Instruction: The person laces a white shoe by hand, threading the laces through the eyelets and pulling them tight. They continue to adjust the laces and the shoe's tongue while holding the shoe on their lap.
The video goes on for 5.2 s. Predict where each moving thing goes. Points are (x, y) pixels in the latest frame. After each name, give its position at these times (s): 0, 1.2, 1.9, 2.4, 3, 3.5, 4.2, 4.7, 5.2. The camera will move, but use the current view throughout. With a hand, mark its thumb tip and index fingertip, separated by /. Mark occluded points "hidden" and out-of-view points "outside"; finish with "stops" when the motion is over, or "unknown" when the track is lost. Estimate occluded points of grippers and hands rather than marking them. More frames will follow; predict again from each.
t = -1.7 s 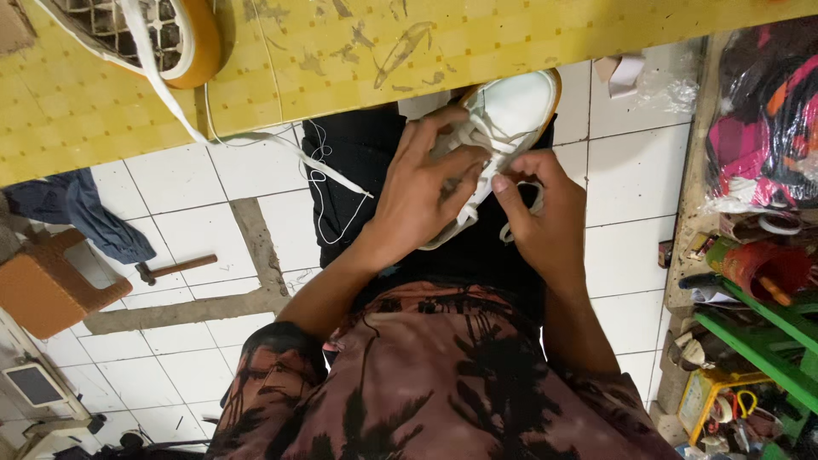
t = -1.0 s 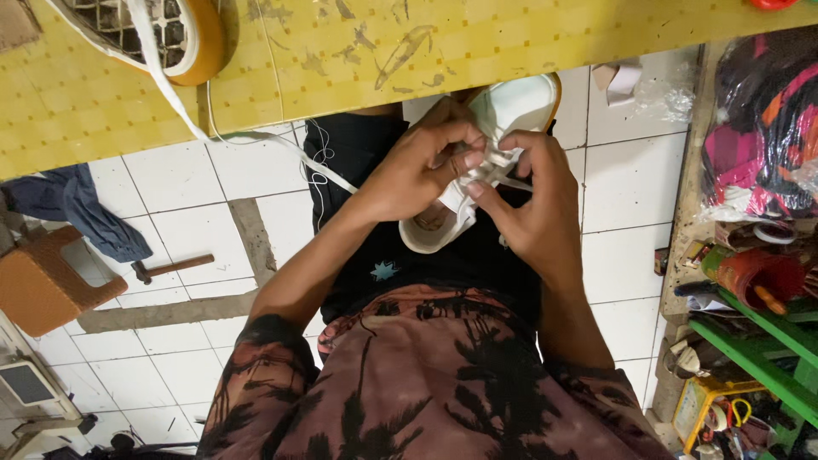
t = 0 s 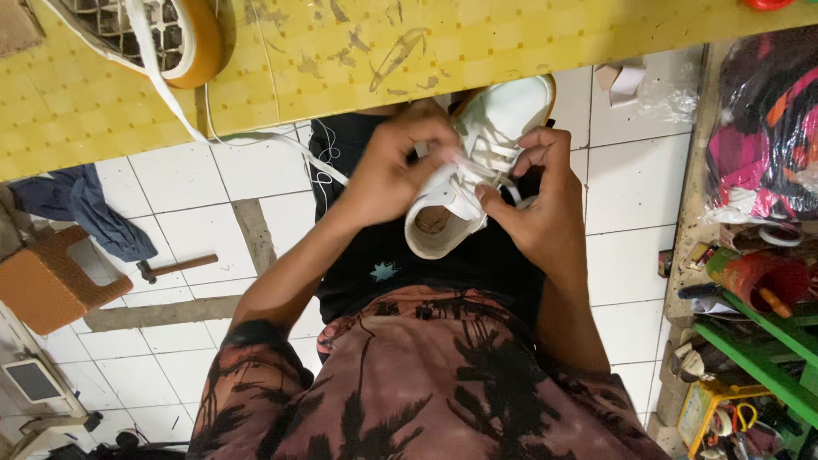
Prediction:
white sneaker with tan sole: (481, 160) (483, 159) (492, 159) (489, 159) (485, 157) (491, 158) (487, 165) (487, 165) (500, 165)
white shoelace: (483, 158) (450, 161) (494, 159) (491, 157) (456, 165) (472, 166) (474, 164) (502, 165) (503, 167)
left hand: (461, 155)/(460, 163) (340, 141)/(354, 155) (485, 179)/(474, 176) (481, 182)/(470, 179) (415, 172)/(404, 152) (464, 212)/(482, 179) (425, 142)/(431, 130) (510, 180)/(509, 173) (491, 151)/(493, 155)
right hand: (480, 194)/(526, 151) (489, 197)/(530, 153) (484, 202)/(524, 155) (488, 200)/(524, 153) (496, 199)/(523, 148) (487, 204)/(479, 164) (524, 200)/(524, 197) (512, 174)/(507, 173) (490, 203)/(526, 171)

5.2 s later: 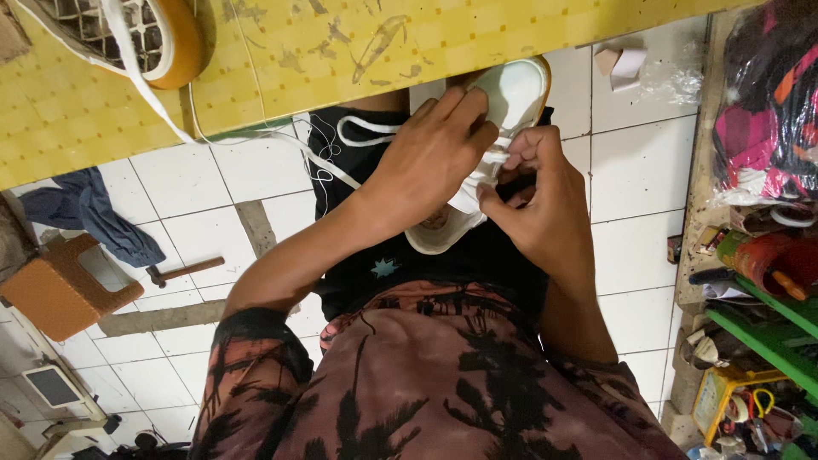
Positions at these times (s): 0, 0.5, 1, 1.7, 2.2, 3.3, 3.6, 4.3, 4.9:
white sneaker with tan sole: (488, 153) (487, 153) (485, 152) (487, 152) (487, 150) (486, 150) (485, 150) (475, 147) (476, 141)
white shoelace: (493, 156) (496, 155) (493, 155) (493, 154) (494, 155) (498, 152) (498, 153) (514, 176) (490, 156)
left hand: (481, 140)/(483, 144) (473, 153)/(474, 158) (458, 176)/(474, 158) (491, 167)/(485, 158) (485, 169)/(486, 165) (474, 166)/(525, 94) (491, 168)/(526, 85) (434, 159)/(449, 105) (461, 133)/(483, 101)
right hand: (481, 193)/(517, 159) (480, 192)/(514, 153) (476, 191)/(513, 157) (493, 190)/(519, 158) (491, 186)/(522, 158) (503, 170)/(529, 150) (502, 169)/(547, 156) (753, 236)/(762, 227) (520, 192)/(524, 190)

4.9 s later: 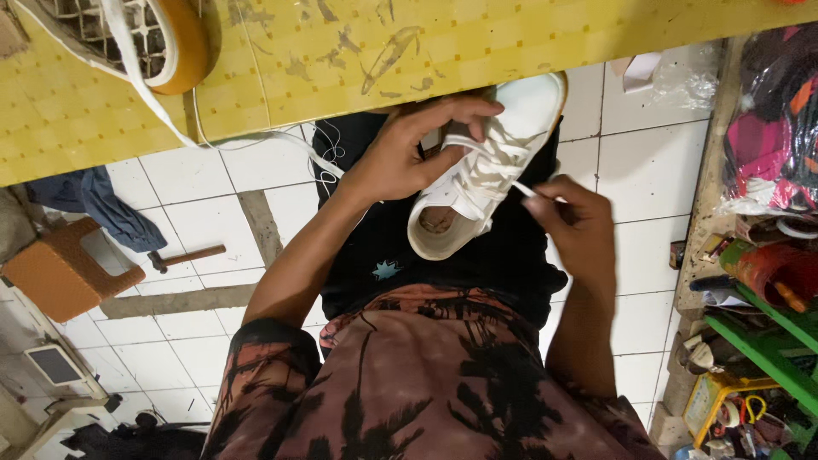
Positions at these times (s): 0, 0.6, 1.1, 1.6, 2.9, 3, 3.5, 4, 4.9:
white shoelace: (498, 166) (496, 166) (501, 168) (499, 167) (490, 159) (485, 171) (485, 171) (485, 171) (487, 180)
left hand: (470, 146)/(495, 117) (469, 157)/(498, 120) (478, 173)/(491, 157) (474, 152)/(488, 150) (448, 217)/(444, 209) (468, 267)/(466, 240) (430, 195)/(450, 184) (409, 201)/(463, 169) (412, 191)/(477, 174)
right hand: (528, 204)/(531, 202) (531, 172)/(504, 199) (521, 194)/(524, 195) (507, 190)/(509, 188) (503, 191)/(522, 204) (526, 157)/(546, 155) (550, 143)/(577, 87) (549, 134)/(579, 101) (490, 213)/(490, 199)

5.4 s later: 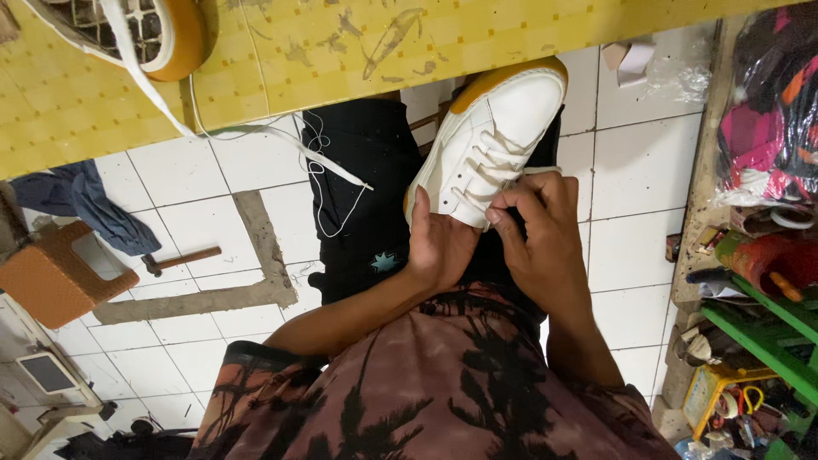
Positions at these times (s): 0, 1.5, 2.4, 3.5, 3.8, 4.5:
left hand: (415, 185)/(480, 168) (453, 193)/(474, 167) (450, 186)/(478, 167) (424, 171)/(473, 160) (410, 173)/(466, 161) (407, 170)/(469, 151)
right hand: (493, 210)/(497, 217) (497, 144)/(497, 138) (516, 169)/(515, 164) (522, 179)/(527, 169) (529, 192)/(526, 202) (473, 215)/(478, 199)

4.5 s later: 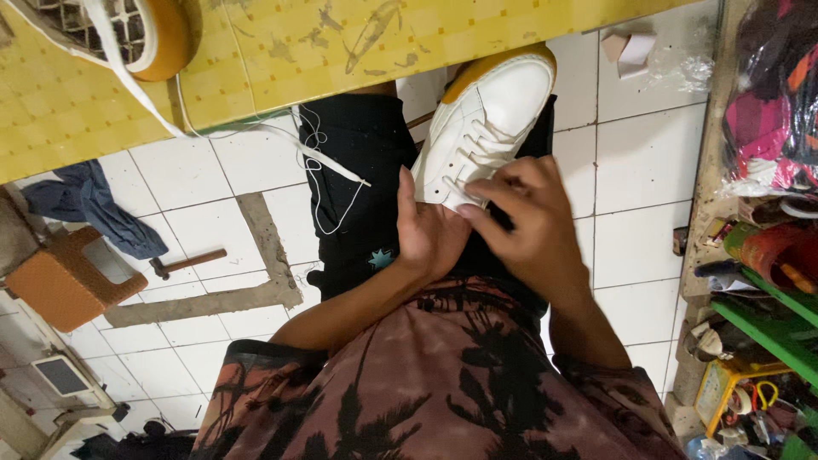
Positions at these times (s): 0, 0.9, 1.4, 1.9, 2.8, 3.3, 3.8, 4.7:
white shoelace: (482, 153) (480, 154) (479, 153) (482, 158) (504, 172) (507, 169) (475, 148) (444, 139)
left hand: (399, 165)/(461, 144) (404, 160)/(464, 144) (404, 161)/(459, 140) (406, 159)/(459, 140) (427, 173)/(451, 141) (427, 167)/(460, 151) (454, 258)/(440, 201) (449, 180)/(443, 156)
right hand: (464, 207)/(468, 191) (491, 187)/(496, 186) (493, 187)/(493, 185) (492, 204)/(491, 205) (814, 326)/outside (812, 284)/(800, 278) (488, 182)/(473, 182) (459, 155)/(459, 161)

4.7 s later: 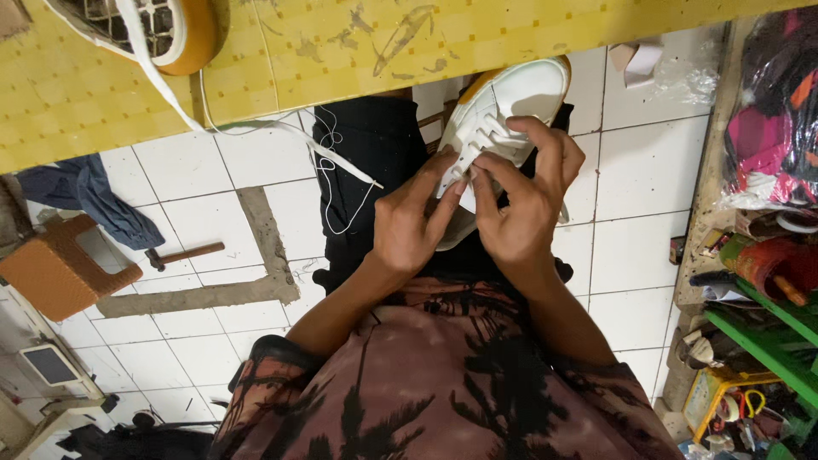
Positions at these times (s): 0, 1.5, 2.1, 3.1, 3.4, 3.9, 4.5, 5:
white sneaker with tan sole: (491, 143) (485, 150) (487, 148) (505, 154) (512, 154) (509, 151) stops
white shoelace: (473, 148) (429, 158) (499, 166) (499, 166) (499, 166) (499, 166) (499, 166) (443, 171)
left hand: (466, 187)/(461, 163) (127, 220)/(115, 210) (440, 154)/(439, 114) (441, 198)/(448, 186) (458, 193)/(477, 174) (452, 187)/(477, 169) (441, 201)/(466, 181) (455, 229)/(449, 222)
right hand: (477, 163)/(477, 168) (469, 181)/(476, 168) (534, 130)/(527, 102) (589, 124)/(605, 155) (600, 116)/(613, 60) (602, 93)/(575, 79) (550, 136)/(533, 130) (450, 156)/(442, 160)

